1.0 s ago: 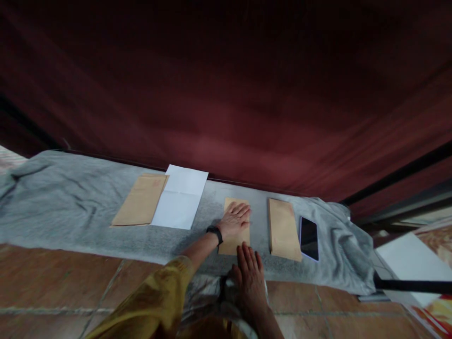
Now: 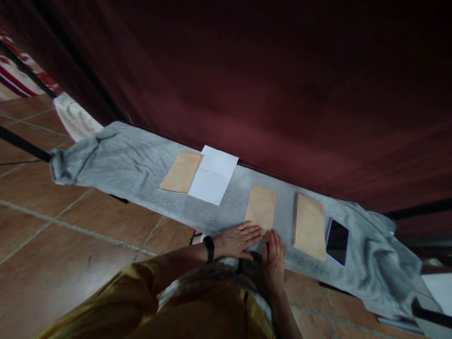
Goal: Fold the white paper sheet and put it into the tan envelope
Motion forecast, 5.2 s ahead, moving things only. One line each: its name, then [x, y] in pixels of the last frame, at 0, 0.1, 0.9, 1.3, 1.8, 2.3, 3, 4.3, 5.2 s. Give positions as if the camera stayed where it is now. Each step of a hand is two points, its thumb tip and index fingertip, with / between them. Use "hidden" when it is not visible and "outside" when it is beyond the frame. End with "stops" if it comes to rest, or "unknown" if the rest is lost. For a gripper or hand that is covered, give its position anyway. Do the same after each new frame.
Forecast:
tan envelope: [259, 211] [259, 211] [262, 206] [271, 207] [289, 214] [305, 221] [308, 222] [312, 224] [312, 224]
left hand: [254, 260]/[266, 240] [253, 260]/[265, 242] [251, 249]/[260, 239] [250, 238]/[258, 228] [250, 240]/[258, 232] [249, 240]/[257, 231] [249, 239]/[258, 231] [250, 239]/[258, 232] [220, 204]/[215, 193]
right hand: [266, 250]/[267, 234] [265, 249]/[266, 233] [270, 234]/[270, 227] [282, 232]/[283, 223] unknown

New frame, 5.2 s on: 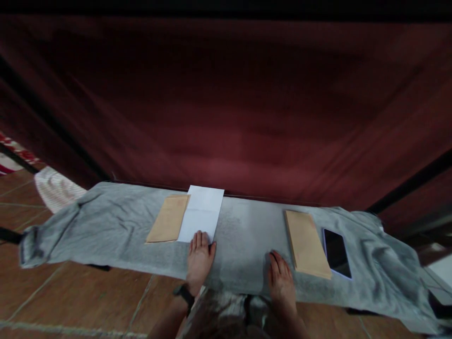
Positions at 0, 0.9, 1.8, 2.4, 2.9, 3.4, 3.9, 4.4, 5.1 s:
white paper sheet: [201, 215] [243, 238] [249, 237] stops
left hand: [214, 243]/[207, 232] [255, 284]/[261, 281] [252, 279]/[252, 253] [243, 264]/[251, 248] [239, 254]/[235, 235] [239, 253]/[236, 233] [240, 253]/[235, 233] [240, 252]/[234, 235] [241, 251]/[239, 235]
right hand: [271, 269]/[268, 255] [269, 262]/[266, 252] [276, 252]/[271, 243] [242, 253]/[239, 240] [259, 252]/[262, 238] stops

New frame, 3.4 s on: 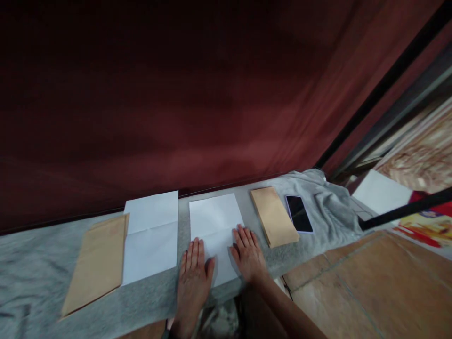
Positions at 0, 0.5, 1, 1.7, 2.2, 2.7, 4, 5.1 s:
left hand: [212, 262]/[202, 242] [213, 261]/[202, 242] [212, 259]/[202, 242] [214, 256]/[207, 240] [216, 258]/[216, 239] [209, 253]/[200, 239] [224, 248]/[218, 232] [224, 248]/[218, 232]
right hand: [233, 248]/[234, 231] [234, 248]/[235, 231] [234, 248]/[235, 231] [234, 246]/[235, 230] [222, 253]/[221, 238] [234, 245]/[235, 228] [290, 212]/[304, 211] [290, 212]/[304, 210]

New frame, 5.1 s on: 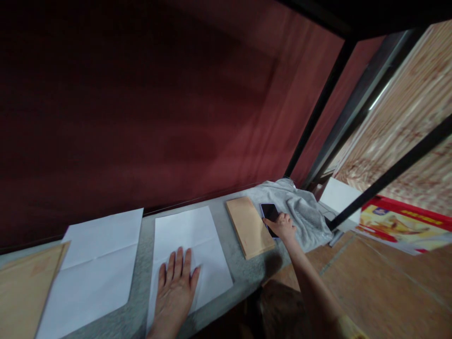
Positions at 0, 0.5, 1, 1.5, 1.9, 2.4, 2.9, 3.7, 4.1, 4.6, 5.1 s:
left hand: [194, 270]/[188, 252] [194, 270]/[188, 253] [195, 270]/[188, 252] [194, 270]/[188, 253] [195, 270]/[188, 253] [196, 271]/[189, 252] [184, 275]/[182, 254] [186, 286]/[187, 260] [176, 283]/[164, 265] [190, 252]/[189, 235] [183, 239]/[184, 224]
right hand: [266, 221]/[279, 217] [267, 220]/[279, 218] [267, 220]/[279, 218] [267, 220]/[279, 218] [267, 220]/[278, 218] [241, 221]/[246, 209] [192, 267]/[194, 246] [190, 283]/[187, 260] [207, 263]/[213, 241] [190, 241]/[190, 232] [183, 232]/[183, 223]

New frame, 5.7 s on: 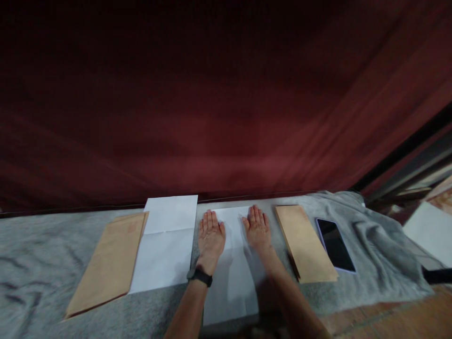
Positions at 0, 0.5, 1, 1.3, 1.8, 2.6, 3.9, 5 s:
left hand: [219, 225]/[213, 213] [235, 270]/[240, 246] [230, 276]/[219, 254] [226, 283]/[217, 259] [235, 296]/[232, 269] [237, 287]/[236, 261] [234, 243]/[235, 227] [218, 229]/[212, 217]
right hand: [246, 219]/[251, 208] [237, 266]/[236, 244] [254, 269]/[258, 247] [258, 270]/[263, 246] [243, 292]/[242, 265] [247, 276]/[245, 253] [238, 234]/[236, 224] [247, 225]/[251, 212]

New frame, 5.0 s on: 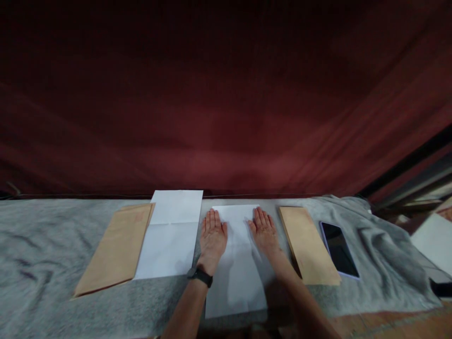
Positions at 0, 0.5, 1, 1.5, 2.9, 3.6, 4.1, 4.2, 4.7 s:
left hand: [222, 225]/[216, 212] [233, 243]/[231, 224] [237, 268]/[238, 244] [226, 269]/[222, 246] [234, 287]/[238, 261] [218, 278]/[217, 251] [237, 276]/[241, 250] [237, 275]/[240, 249] [228, 268]/[224, 243]
right hand: [250, 223]/[254, 210] [250, 237]/[253, 219] [247, 267]/[248, 245] [255, 265]/[259, 242] [239, 277]/[240, 253] [256, 270]/[262, 245] [242, 275]/[241, 250] [241, 274]/[241, 250] [254, 265]/[258, 242]

